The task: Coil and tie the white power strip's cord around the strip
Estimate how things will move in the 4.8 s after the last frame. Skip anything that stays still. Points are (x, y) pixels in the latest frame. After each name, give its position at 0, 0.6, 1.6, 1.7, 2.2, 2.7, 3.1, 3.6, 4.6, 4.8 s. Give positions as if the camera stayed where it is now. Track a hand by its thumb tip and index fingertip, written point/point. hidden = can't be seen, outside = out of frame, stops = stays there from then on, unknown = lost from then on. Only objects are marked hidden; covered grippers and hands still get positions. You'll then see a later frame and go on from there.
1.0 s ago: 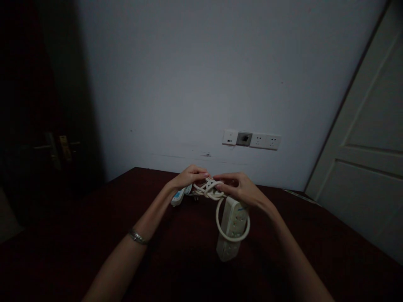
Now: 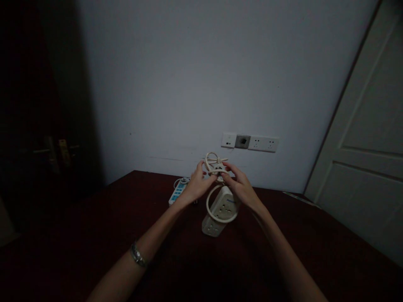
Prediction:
white Philips power strip with cord: (220, 211) (221, 214) (223, 222) (224, 220) (225, 221) (229, 219) (231, 218) (219, 219) (234, 216) (234, 217)
left hand: (216, 176)/(210, 161) (213, 179)/(217, 165) (216, 184)/(212, 162) (215, 183)/(215, 168) (217, 182)/(217, 173) (217, 185)/(217, 176) (218, 189)/(218, 180) (219, 177)/(208, 164) (221, 187)/(213, 168) (218, 189)/(218, 168)
right hand: (221, 174)/(219, 165) (218, 178)/(216, 166) (219, 181)/(212, 175) (219, 181)/(213, 174) (220, 179)/(218, 178) (220, 184)/(217, 184) (222, 185)/(221, 188) (217, 185)/(217, 181) (221, 189)/(222, 183) (220, 189)/(222, 182)

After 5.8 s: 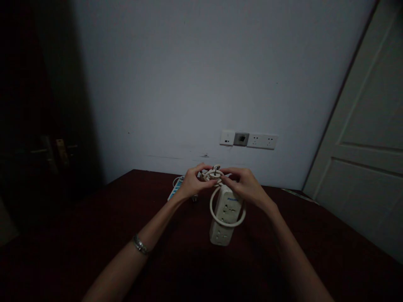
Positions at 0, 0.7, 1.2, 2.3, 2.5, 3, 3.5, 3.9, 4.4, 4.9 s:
white Philips power strip with cord: (227, 214) (223, 216) (221, 212) (226, 214) (221, 219) (220, 216) (217, 211) (222, 213) (223, 215) (227, 220)
left hand: (217, 181)/(214, 172) (218, 181)/(217, 170) (218, 176)/(213, 165) (221, 178)/(216, 164) (219, 180)/(219, 160) (217, 173)/(211, 171) (220, 179)/(217, 165) (222, 181)/(213, 162) (218, 183)/(214, 163) (216, 186)/(218, 175)
right hand: (221, 177)/(215, 173) (215, 184)/(210, 181) (216, 181)/(213, 176) (218, 181)/(218, 178) (215, 182)/(213, 174) (222, 176)/(223, 169) (218, 176)/(220, 169) (219, 182)/(220, 170) (219, 184)/(220, 173) (220, 187)/(220, 176)

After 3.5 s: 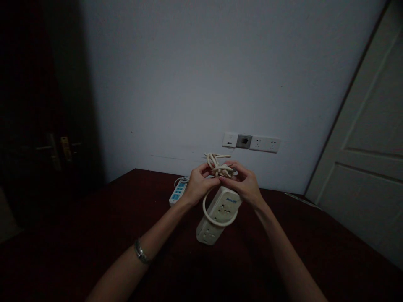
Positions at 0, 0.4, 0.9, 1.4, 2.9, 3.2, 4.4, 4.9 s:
white Philips power strip with cord: (220, 214) (224, 216) (226, 217) (230, 223) (220, 217) (217, 207) (224, 215) (230, 214)
left hand: (223, 181)/(220, 167) (225, 184)/(216, 164) (221, 186)/(217, 165) (219, 188)/(221, 177) (225, 182)/(226, 166) (223, 179)/(221, 163) (223, 179)/(222, 168) (222, 184)/(222, 181)
right hand: (221, 179)/(223, 171) (222, 184)/(223, 172) (222, 187)/(223, 175) (223, 190)/(223, 178) (221, 181)/(217, 169) (223, 174)/(219, 168) (228, 177)/(222, 173) (226, 179)/(224, 176)

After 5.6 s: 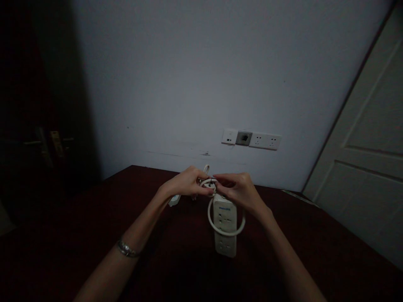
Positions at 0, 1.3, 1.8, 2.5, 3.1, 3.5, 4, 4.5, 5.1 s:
white Philips power strip with cord: (225, 225) (225, 219) (228, 230) (229, 231) (229, 230) (228, 240) (233, 246) (227, 240) (223, 243)
left hand: (212, 193)/(209, 192) (218, 183)/(219, 175) (220, 190)/(218, 180) (223, 189)/(214, 175) (222, 193)/(221, 188) (222, 197)/(222, 195) (227, 200)/(229, 200) (222, 197)/(224, 196) (218, 197)/(219, 195)
right hand: (217, 184)/(211, 179) (229, 173)/(223, 169) (228, 178)/(220, 173) (229, 180)/(220, 174) (230, 186)/(223, 181) (232, 190)/(227, 184) (235, 191)/(234, 185) (232, 192)/(231, 184) (229, 190)/(228, 183)

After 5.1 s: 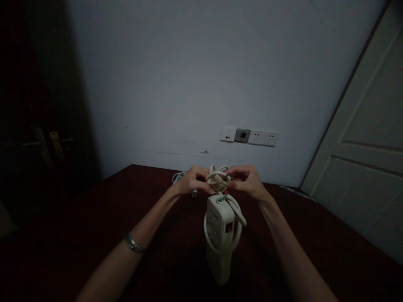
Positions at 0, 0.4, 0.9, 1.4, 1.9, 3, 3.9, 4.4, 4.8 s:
white Philips power strip with cord: (220, 235) (218, 216) (216, 217) (209, 200) (205, 218) (195, 223) (207, 192) (221, 194) (223, 194)
left hand: (215, 192)/(216, 191) (214, 186)/(219, 178) (213, 180)/(217, 173) (213, 176)/(217, 166) (206, 186)/(206, 183) (201, 181)/(201, 183) (208, 164)/(210, 161) (206, 172)/(205, 171) (204, 174)/(207, 173)
right hand: (225, 185)/(225, 179) (223, 178)/(218, 175) (219, 176)/(213, 166) (212, 178)/(216, 159) (211, 190)/(207, 175) (208, 188)/(205, 178) (218, 163)/(213, 166) (212, 169)/(215, 172) (212, 172)/(220, 177)

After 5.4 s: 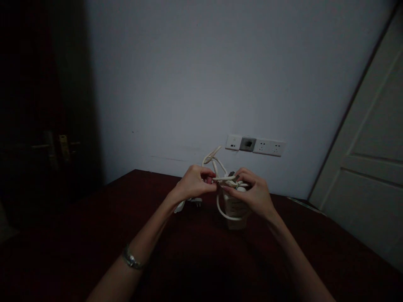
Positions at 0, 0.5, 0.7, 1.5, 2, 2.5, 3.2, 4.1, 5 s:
white Philips power strip with cord: (236, 209) (246, 216) (245, 222) (226, 225) (229, 231) (227, 219) (243, 218) (235, 232) (213, 286)
left hand: (215, 187)/(215, 187) (223, 186)/(220, 186) (222, 184)/(219, 185) (217, 176)/(219, 171) (219, 177)/(215, 176) (213, 171)/(214, 172) (198, 161)/(197, 162) (250, 210)/(251, 206) (237, 258)/(237, 238)
right hand: (226, 186)/(234, 190) (229, 187)/(232, 185) (229, 185)/(232, 186) (224, 178)/(227, 192) (220, 182)/(224, 195) (217, 187)/(219, 190) (250, 168)/(247, 174) (263, 167)/(254, 171) (263, 178)/(265, 185)

